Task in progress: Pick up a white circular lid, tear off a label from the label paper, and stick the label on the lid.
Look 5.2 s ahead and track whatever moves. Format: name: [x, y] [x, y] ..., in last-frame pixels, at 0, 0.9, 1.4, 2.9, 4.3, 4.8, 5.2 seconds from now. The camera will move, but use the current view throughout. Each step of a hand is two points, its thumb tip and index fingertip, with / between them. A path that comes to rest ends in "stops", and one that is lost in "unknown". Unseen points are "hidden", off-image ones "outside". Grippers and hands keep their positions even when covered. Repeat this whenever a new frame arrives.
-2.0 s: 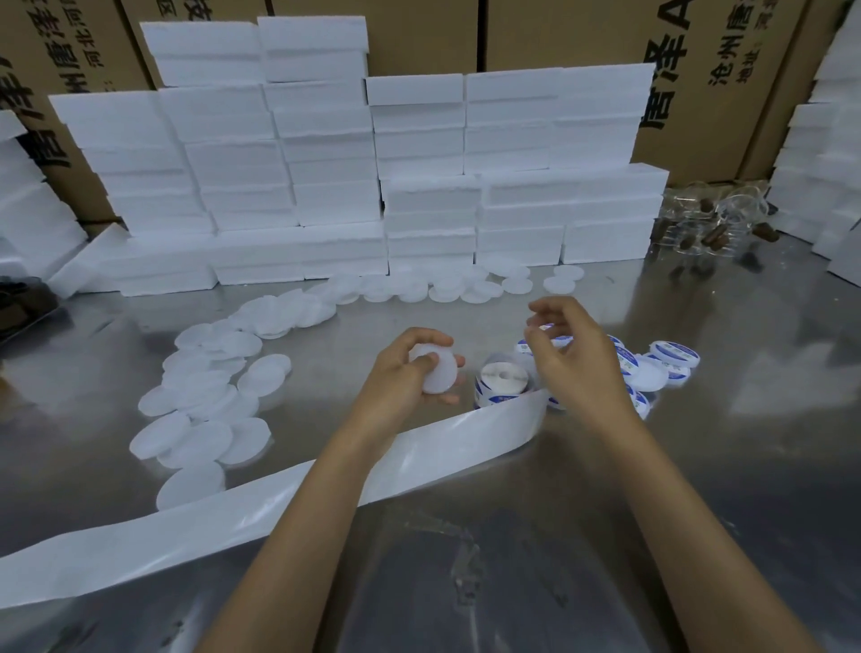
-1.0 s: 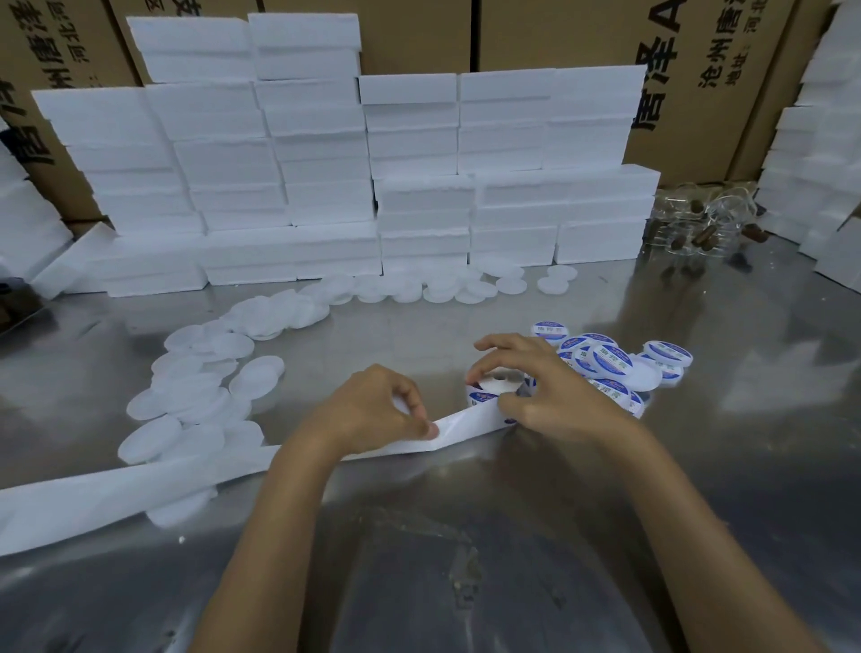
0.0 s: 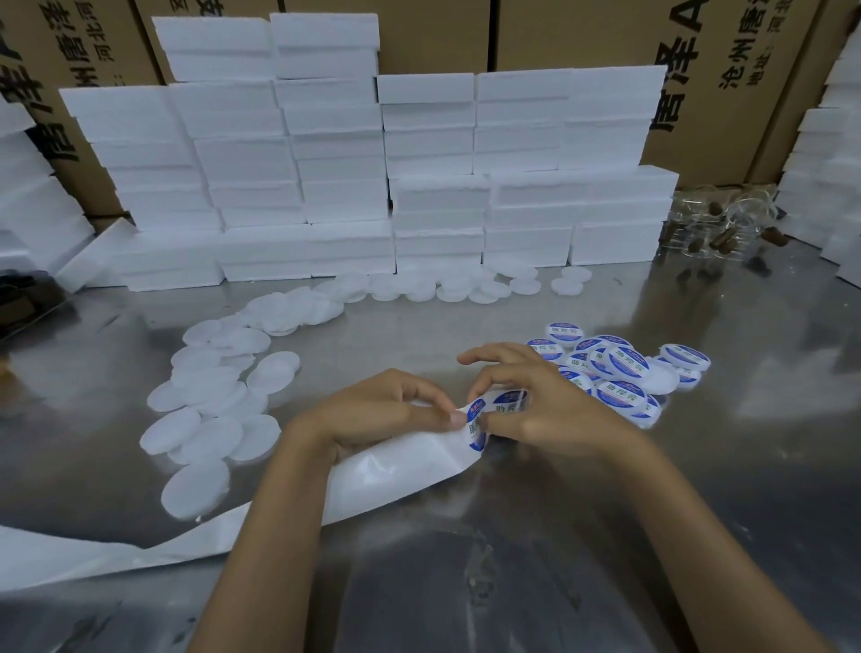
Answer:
white circular lid: hidden hidden hidden [459, 355] [492, 340] [513, 357] [496, 333]
round blue and white label: [476, 423] [500, 425] [500, 426] [473, 348] [493, 339] [516, 357] [498, 332]
left hand: [468, 416]/[463, 428] [466, 405]/[475, 412] [461, 403]/[473, 405] [429, 307]/[488, 326] [450, 307]/[493, 312] [497, 363]/[502, 330] [483, 340]/[465, 315]
right hand: [479, 424]/[469, 411] [488, 412]/[462, 395] [488, 408]/[469, 402] [469, 355]/[490, 336] [460, 341]/[505, 365] [521, 315]/[523, 367] [482, 340]/[501, 358]

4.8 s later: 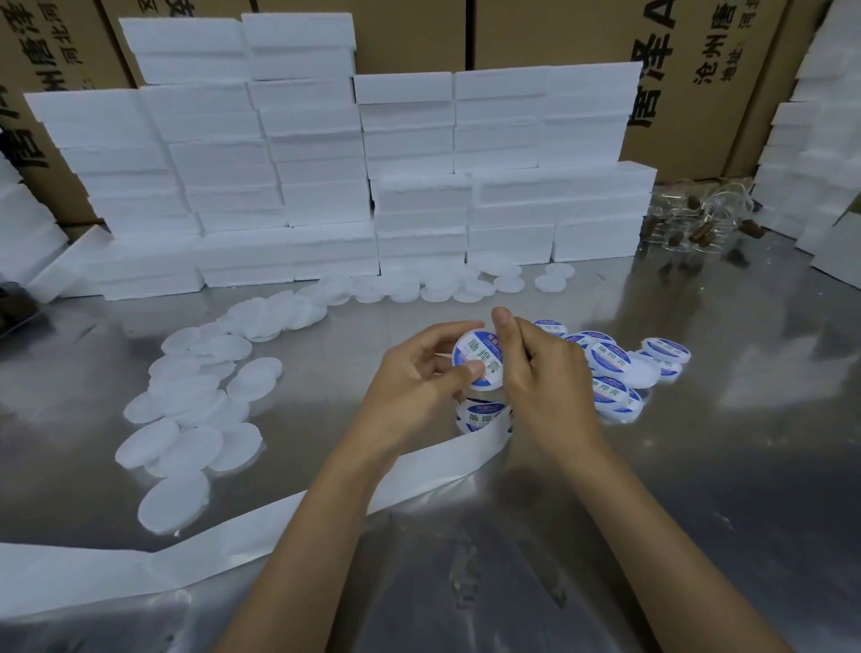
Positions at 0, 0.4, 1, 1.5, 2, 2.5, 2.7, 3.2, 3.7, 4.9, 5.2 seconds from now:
white circular lid: [479, 359] [459, 337] [473, 351] [481, 355] [586, 362] [574, 360] stops
white circular lid: [252, 382] [252, 382] [252, 382] [252, 382] [252, 382] [314, 367] [341, 360] [421, 340] [415, 355] hidden hidden
label roll with trailing backing paper: [482, 415] [482, 415] [482, 415] [482, 415] [482, 415] [482, 415] [482, 415] [482, 415] [482, 415] [469, 413] [463, 410]
round blue and white label: [480, 359] [459, 336] [473, 352] [481, 356] [586, 362] [572, 360] stops
left hand: [478, 363]/[482, 329] [462, 341]/[444, 316] [460, 351]/[459, 319] [455, 345]/[460, 316] [410, 360]/[433, 336] [273, 379]/[259, 360] [257, 391]/[255, 385] [398, 325]/[418, 325] [421, 351]/[432, 320] [430, 406]/[432, 425] [422, 413]/[420, 428]
right hand: [500, 314]/[503, 366] [461, 340]/[482, 358] [490, 325]/[491, 358] [492, 328]/[516, 376] [610, 340]/[617, 377] [527, 341]/[549, 378] [532, 337]/[552, 374] [421, 374]/[445, 318] [448, 375]/[454, 330] [447, 417]/[447, 407] [439, 413]/[427, 398]

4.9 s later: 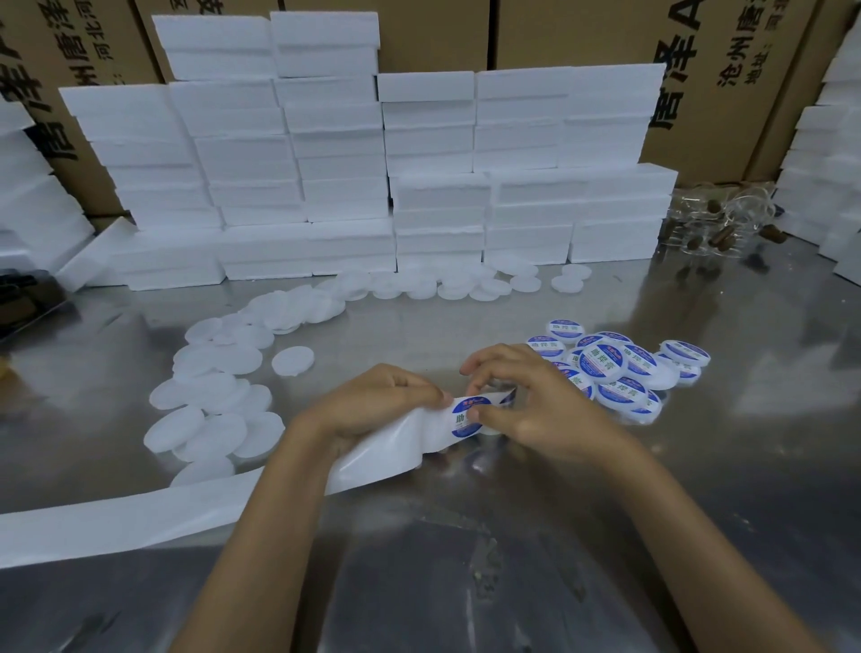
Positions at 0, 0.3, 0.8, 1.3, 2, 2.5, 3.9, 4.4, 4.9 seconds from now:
white circular lid: hidden hidden hidden [419, 358] [475, 352] [470, 347] [495, 355] [489, 351] [624, 357]
round blue and white label: [468, 416] [458, 414] [467, 420] [491, 349] [479, 350] [470, 347] [491, 355] [485, 350] [618, 355]
left hand: [451, 401]/[452, 420] [444, 407]/[439, 422] [438, 398]/[439, 415] [412, 305]/[438, 304] [437, 297]/[489, 311] [435, 300]/[480, 313] [488, 359]/[488, 323] [460, 333]/[472, 313] [428, 353]/[452, 330]
right hand: [467, 412]/[468, 402] [460, 407]/[449, 392] [474, 411]/[470, 405] [494, 352]/[508, 333] [471, 352]/[494, 331] [468, 353]/[524, 304] [509, 333]/[529, 376] [500, 341]/[530, 382] [623, 342]/[639, 386]

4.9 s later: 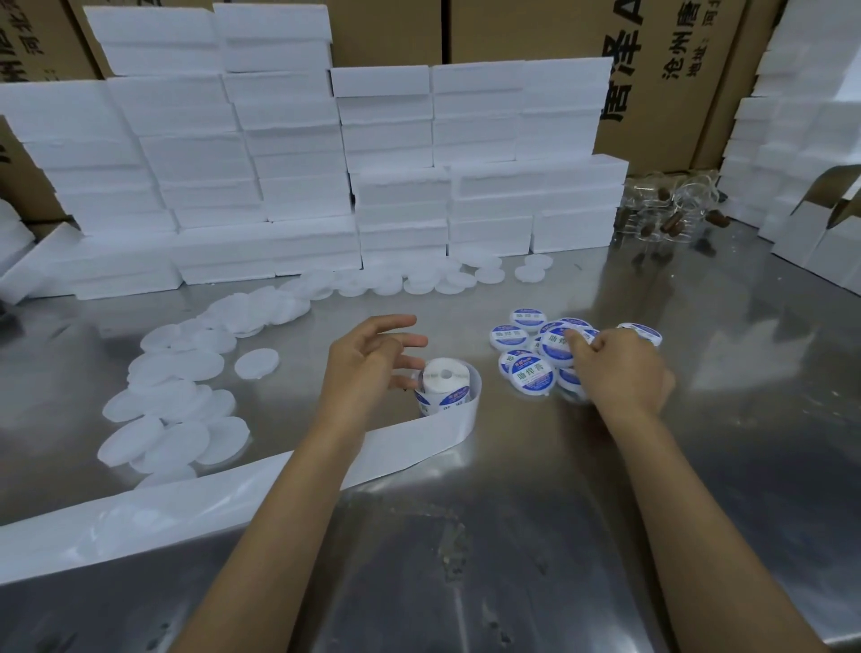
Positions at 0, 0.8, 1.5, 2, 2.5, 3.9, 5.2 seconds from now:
white circular lid: [257, 362] [249, 354] [466, 313] [407, 311] [423, 344] [393, 353] [441, 338]
label roll with trailing backing paper: [445, 389] [445, 389] [445, 389] [445, 389] [442, 384] [433, 367] [433, 389]
round blue and white label: hidden hidden hidden hidden hidden [443, 387] [446, 337]
left hand: [391, 347]/[414, 323] [284, 363]/[262, 349] [485, 344]/[461, 270] [404, 333]/[430, 279] [467, 393]/[457, 329] [418, 385]/[412, 335] [396, 302]/[450, 313]
right hand: [580, 327]/[596, 368] [495, 327]/[491, 365] [469, 306]/[459, 324] [484, 328]/[468, 337] [474, 391]/[448, 351] [443, 382]/[460, 384] [440, 339]/[466, 341]

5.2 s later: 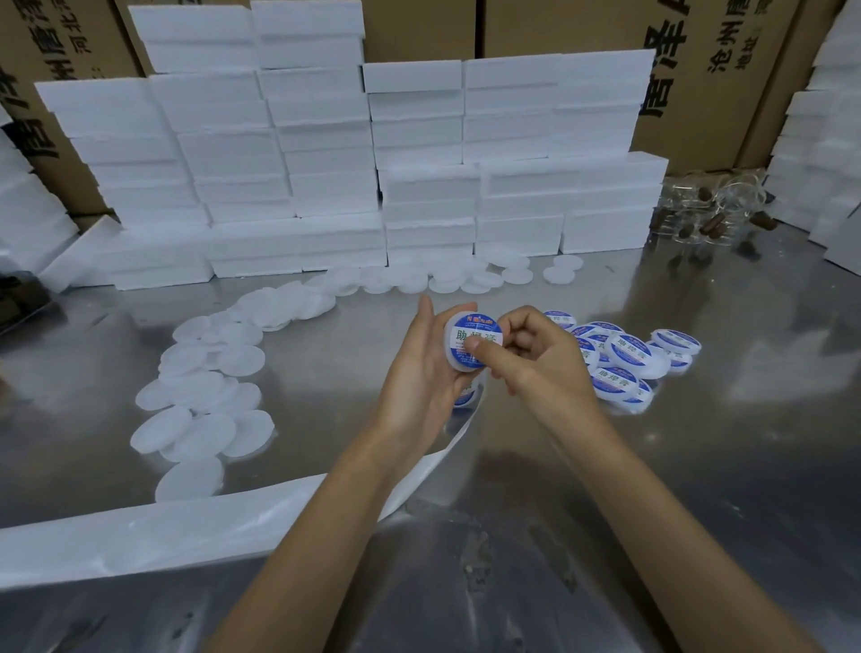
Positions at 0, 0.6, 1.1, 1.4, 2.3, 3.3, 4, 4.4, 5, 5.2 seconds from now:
white circular lid: [471, 341] [477, 334] [483, 339] [469, 344] [484, 352] [458, 355] [585, 357] hidden hidden hidden
white circular lid: [239, 359] [239, 359] [239, 359] [239, 359] [239, 359] [239, 359] [239, 359] [239, 359] [279, 361] [348, 323]
round blue and white label: [475, 339] [477, 333] [483, 339] [469, 343] [484, 352] [458, 355] [585, 357] hidden hidden hidden
left hand: [424, 302]/[479, 314] [436, 304]/[488, 306] [482, 348]/[476, 292] [467, 344]/[459, 317] [486, 361]/[475, 329] [443, 323]/[455, 327] [398, 351]/[420, 335] [320, 358]/[318, 337] [274, 371]/[275, 378] [331, 330]/[342, 328]
right hand: [468, 341]/[495, 344] [454, 340]/[504, 368] [505, 317]/[520, 362] [470, 340]/[510, 370] [506, 315]/[519, 369] [467, 344]/[495, 386] [594, 339]/[619, 380] [531, 346]/[560, 384] [520, 343]/[544, 381] [508, 334]/[519, 351]

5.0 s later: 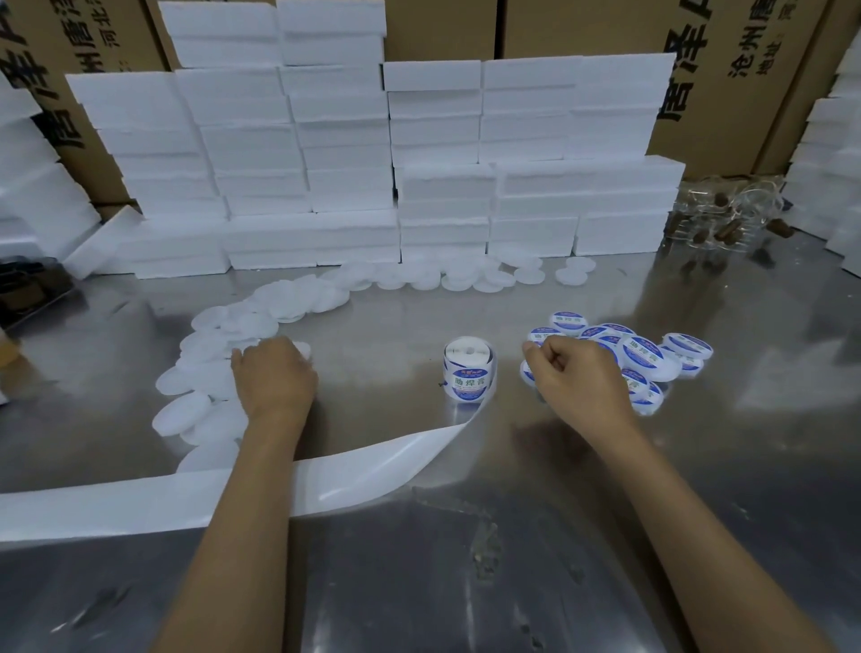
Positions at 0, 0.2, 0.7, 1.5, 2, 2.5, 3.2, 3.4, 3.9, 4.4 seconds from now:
white circular lid: [296, 351] [367, 316] [472, 338] [422, 335] [433, 345] [433, 345] [437, 349] [439, 348] [443, 349] [435, 354]
round blue and white label: hidden hidden hidden hidden hidden [486, 388] [480, 401] [481, 400] [483, 405] [495, 429]
left hand: [290, 362]/[290, 368] [347, 323]/[358, 321] [469, 321]/[477, 322] [456, 344]/[439, 312] [465, 376]/[450, 327] [477, 376]/[451, 325] [469, 386]/[454, 333] [468, 388]/[455, 333] [474, 390]/[459, 333] [466, 390]/[454, 334]
right hand: [533, 342]/[556, 380] [522, 332]/[532, 350] [477, 335]/[477, 329] [472, 388]/[482, 344] [470, 387]/[483, 358] [459, 410]/[477, 363] [472, 403]/[487, 381] [473, 403]/[485, 379] [489, 412]/[494, 399] [505, 435]/[513, 425]

